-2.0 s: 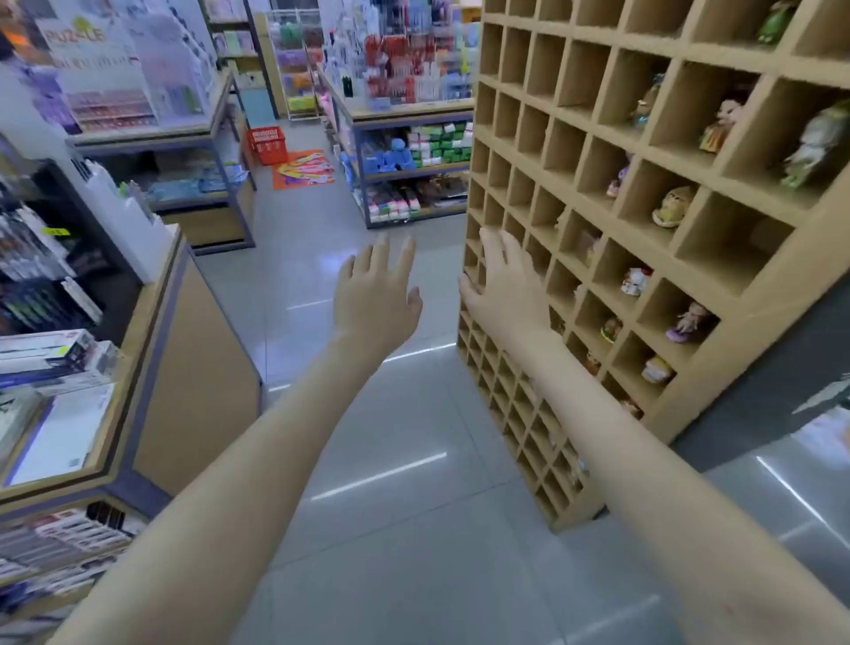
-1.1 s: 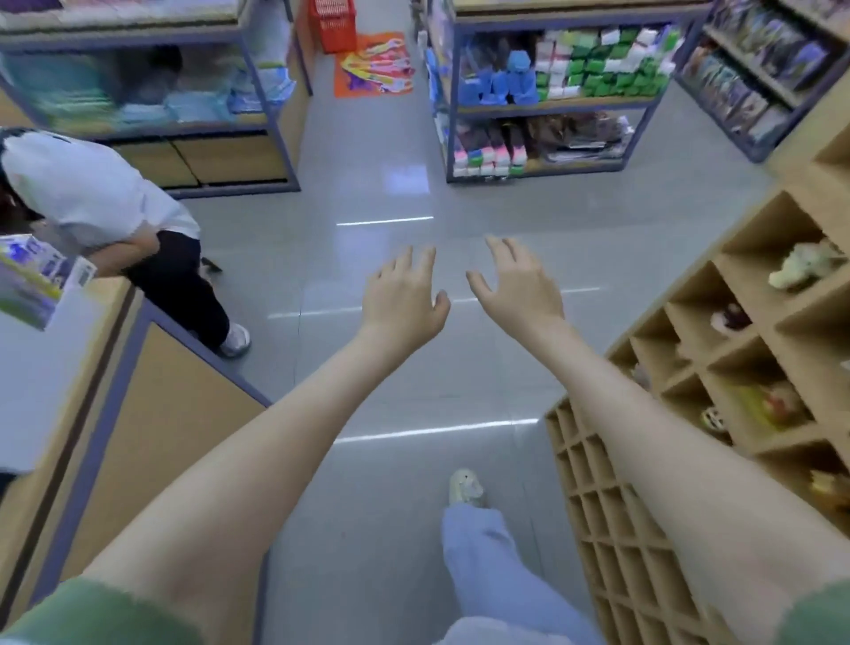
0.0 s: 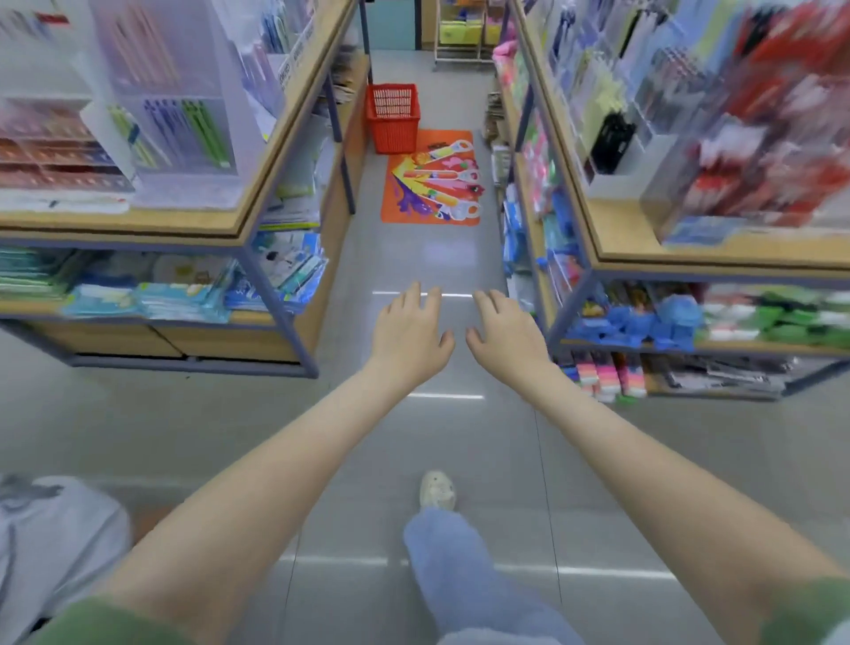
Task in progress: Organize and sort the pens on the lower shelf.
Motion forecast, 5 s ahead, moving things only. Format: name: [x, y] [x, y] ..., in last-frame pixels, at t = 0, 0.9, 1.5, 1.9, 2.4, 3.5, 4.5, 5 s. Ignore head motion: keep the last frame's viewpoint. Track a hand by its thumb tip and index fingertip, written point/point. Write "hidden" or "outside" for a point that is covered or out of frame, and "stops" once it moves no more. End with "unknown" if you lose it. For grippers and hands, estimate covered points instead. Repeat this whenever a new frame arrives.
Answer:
pile of assorted pens: hidden [343, 79] [343, 79] [343, 79] [343, 79] [327, 104] [331, 91] [333, 89]
left hand: [448, 326]/[433, 284] [413, 53]/[408, 45] [412, 3]/[399, 6] [395, 11]/[381, 11] [369, 45]/[354, 50] [316, 120]/[304, 128] [322, 101]/[310, 103] [322, 100]/[308, 108]
right hand: [473, 330]/[479, 300] [424, 55]/[422, 42] [414, 13]/[410, 8] [399, 13]/[393, 10] [373, 52]/[363, 53] [326, 115]/[314, 113] [327, 100]/[317, 97] [330, 98]/[319, 93]

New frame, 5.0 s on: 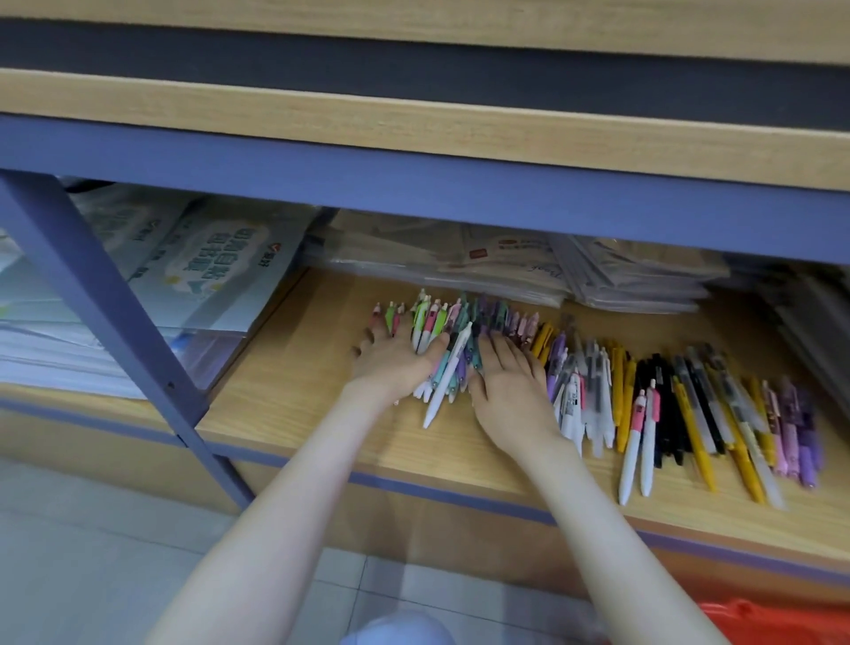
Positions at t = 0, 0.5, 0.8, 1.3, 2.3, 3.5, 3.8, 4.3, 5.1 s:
pile of assorted pens: [571, 379] [554, 383] [538, 382] [544, 378] [518, 369] [535, 372] [538, 376] [535, 381] [518, 371]
yellow pen: [695, 436] [695, 436] [695, 436] [695, 436] [695, 436] [695, 436] [658, 435] [678, 466] [708, 476]
white pen with pink clip: [632, 448] [632, 448] [632, 448] [632, 448] [632, 448] [632, 448] [637, 455] [569, 372] hidden
left hand: [445, 336]/[405, 308] [552, 350]/[528, 304] [674, 407]/[655, 356] [608, 372]/[557, 320] [642, 387]/[585, 328] [578, 364]/[579, 319] [590, 375]/[596, 337] [548, 377]/[542, 336] [587, 376]/[585, 340]
right hand: [475, 363]/[484, 324] [581, 374]/[591, 338] [728, 399]/[769, 382] [711, 384]/[763, 370] [687, 362]/[712, 349] [646, 362]/[650, 327] [646, 471]/[662, 450] [580, 387]/[581, 376] [693, 383]/[697, 362]

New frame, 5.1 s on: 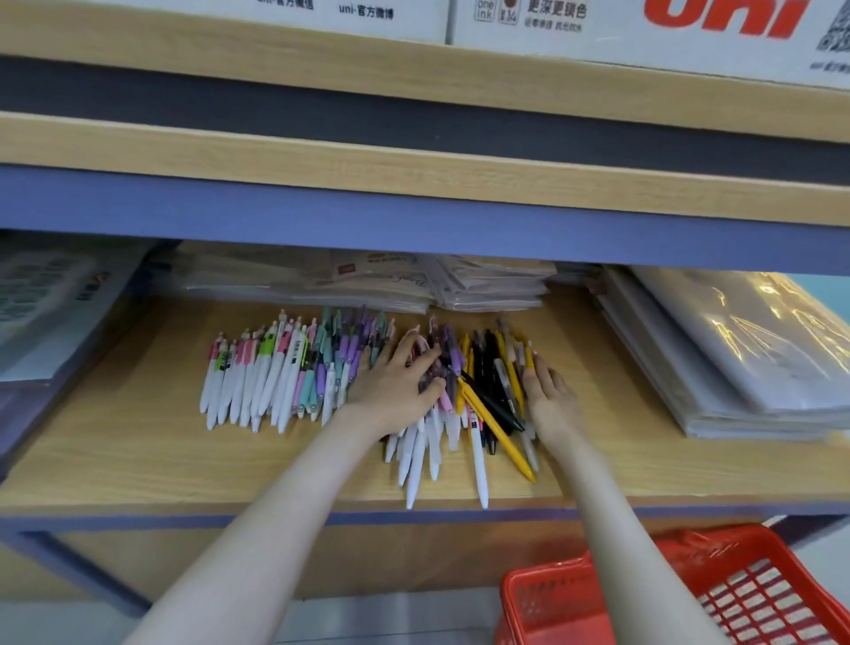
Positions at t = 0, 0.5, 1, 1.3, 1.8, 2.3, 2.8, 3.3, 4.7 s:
pile of assorted pens: [379, 379] [379, 379] [388, 380] [387, 378] [389, 384] [389, 384] [381, 378] [385, 383] [398, 379]
yellow pen: [497, 430] [497, 430] [497, 430] [497, 430] [521, 465] [424, 360] [341, 342] [346, 351] [345, 379]
black pen: [491, 403] [491, 403] [491, 403] [491, 403] [491, 403] [491, 403] [491, 403] [471, 399] [488, 417]
left hand: [441, 375]/[440, 342] [421, 353]/[418, 323] [429, 370]/[422, 338] [497, 432]/[516, 396] [498, 473]/[531, 475] [428, 356]/[433, 340] [351, 345]/[331, 321] [383, 377]/[386, 346] [480, 389]/[461, 345]
right hand: [529, 369]/[534, 350] [488, 340]/[485, 320] [521, 356]/[511, 335] [526, 350]/[521, 335] [552, 412]/[560, 409] [553, 389]/[558, 389] [402, 377]/[400, 351] [497, 416]/[506, 405] [541, 359]/[534, 382]

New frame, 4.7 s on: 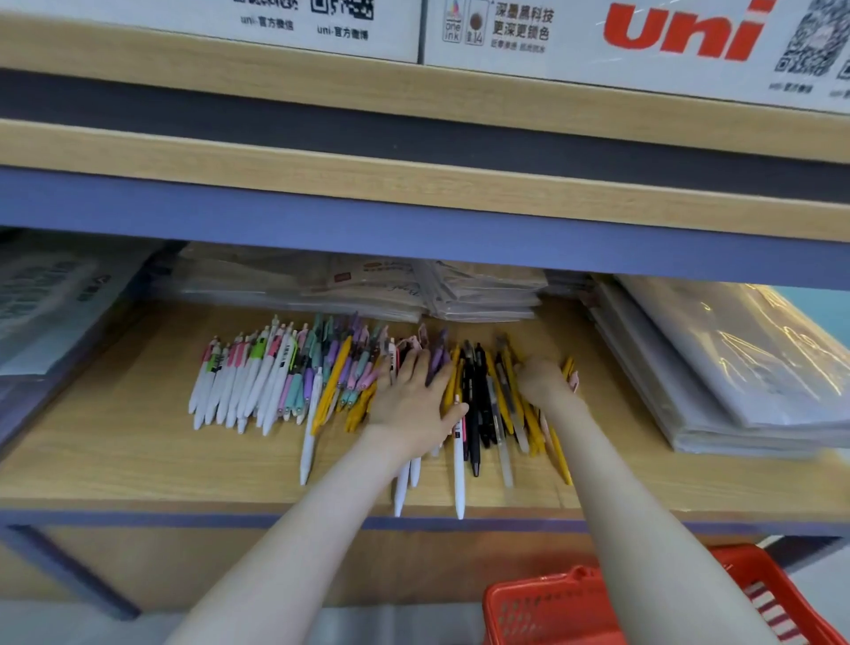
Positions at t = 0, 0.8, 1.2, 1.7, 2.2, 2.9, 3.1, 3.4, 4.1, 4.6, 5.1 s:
pile of assorted pens: [385, 386] [373, 386] [373, 386] [372, 390] [383, 386] [356, 384] [348, 386] [350, 388] [358, 384] [360, 383] [391, 381]
yellow pen: [332, 383] [363, 329] [340, 371] [279, 334] [340, 341] [313, 365] [313, 365] [313, 365] hidden hidden hidden
left hand: [465, 396]/[448, 353] [400, 316]/[408, 322] [369, 375]/[387, 386] [275, 370]/[276, 361] [333, 361]/[314, 331] [433, 373]/[394, 330] [426, 371]/[390, 328] [415, 358]/[390, 320] [255, 356]/[237, 335] [293, 357]/[260, 328] [355, 355]/[318, 324]
right hand: [529, 369]/[521, 392] [397, 347]/[381, 338] [414, 325]/[409, 310] [353, 354]/[361, 326] [470, 366]/[484, 347] [479, 370]/[491, 349] [462, 358]/[479, 349] [470, 360]/[498, 345] [424, 401]/[429, 358] [375, 374]/[412, 341] [374, 364]/[415, 329]

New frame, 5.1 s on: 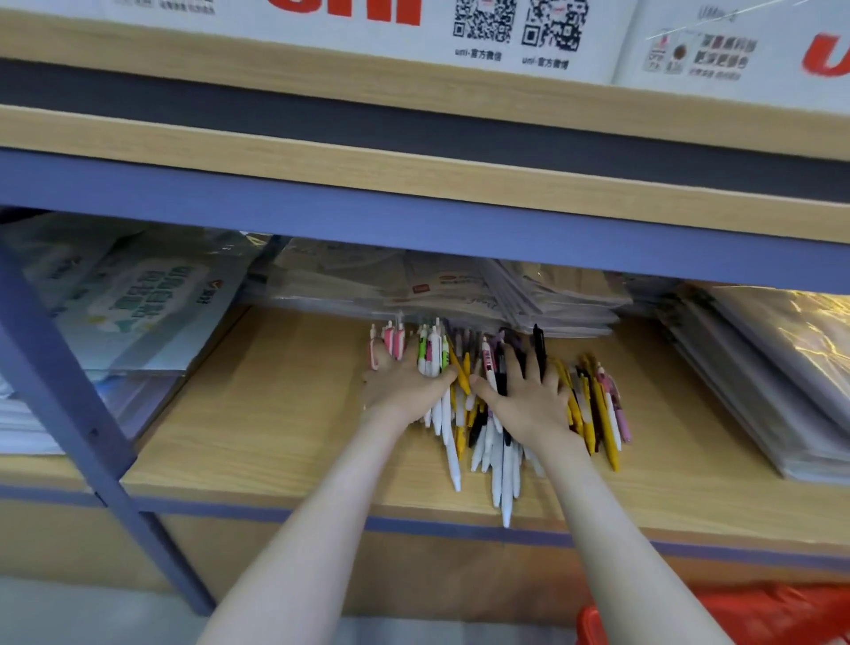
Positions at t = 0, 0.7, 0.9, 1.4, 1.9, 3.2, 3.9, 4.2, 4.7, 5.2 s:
pile of assorted pens: [485, 392] [481, 396] [477, 393] [465, 396] [469, 398] [462, 392] stops
left hand: [457, 365]/[414, 333] [452, 356]/[408, 325] [448, 354]/[413, 329] [339, 382]/[326, 350] [460, 387]/[449, 345] [438, 362]/[417, 327] [440, 364]/[398, 339] [465, 370]/[410, 330] [499, 362]/[439, 325] [422, 347]/[371, 327]
right hand: [474, 375]/[508, 341] [496, 361]/[512, 339] [482, 356]/[497, 330] [392, 391]/[423, 351] [552, 378]/[587, 369] [488, 359]/[506, 370] [510, 339]/[535, 321] [562, 375]/[580, 365] [528, 364]/[561, 353] [497, 349]/[527, 326]

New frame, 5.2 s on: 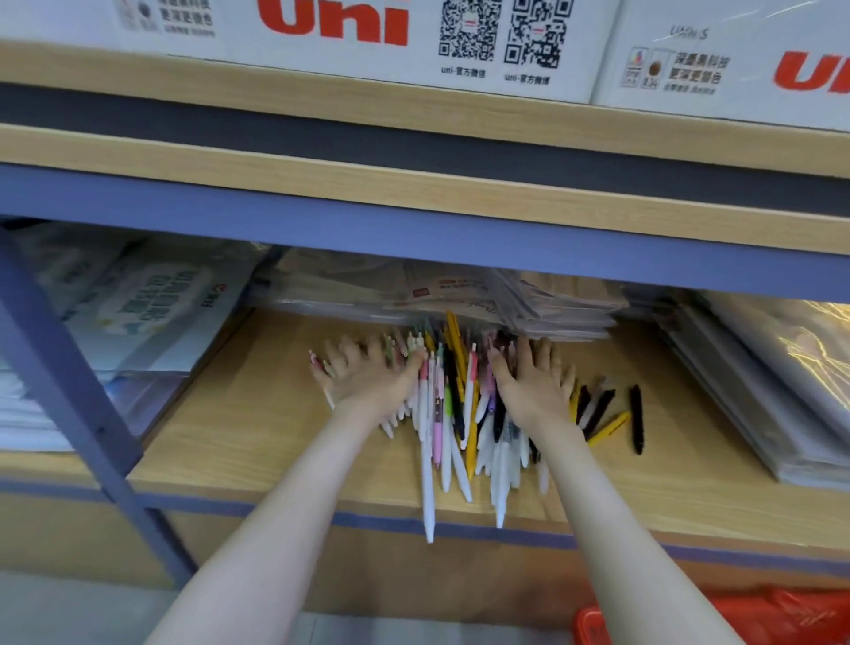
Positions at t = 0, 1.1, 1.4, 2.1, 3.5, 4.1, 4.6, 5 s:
black pen: [636, 419] [636, 419] [636, 419] [669, 433] [680, 417] [701, 418] [699, 411] [696, 421]
bunch of yellow and grey pens: [598, 415] [598, 415] [598, 415] [598, 415] [621, 420] [669, 402] [582, 420] [577, 445]
black pen: hidden hidden hidden hidden hidden [660, 424] [660, 424] [645, 415]
left hand: [420, 349]/[371, 330] [416, 377]/[385, 341] [425, 406]/[397, 352] [517, 428]/[495, 394] [598, 401]/[607, 403] [633, 407]/[641, 407] [602, 385]/[604, 386] [604, 424]/[612, 409]
right hand: [493, 352]/[523, 329] [427, 363]/[474, 321] [437, 359]/[489, 314] [656, 442]/[691, 441] [604, 421]/[652, 400] [678, 413]/[668, 409] [655, 416]/[655, 412] [677, 460]/[678, 440]

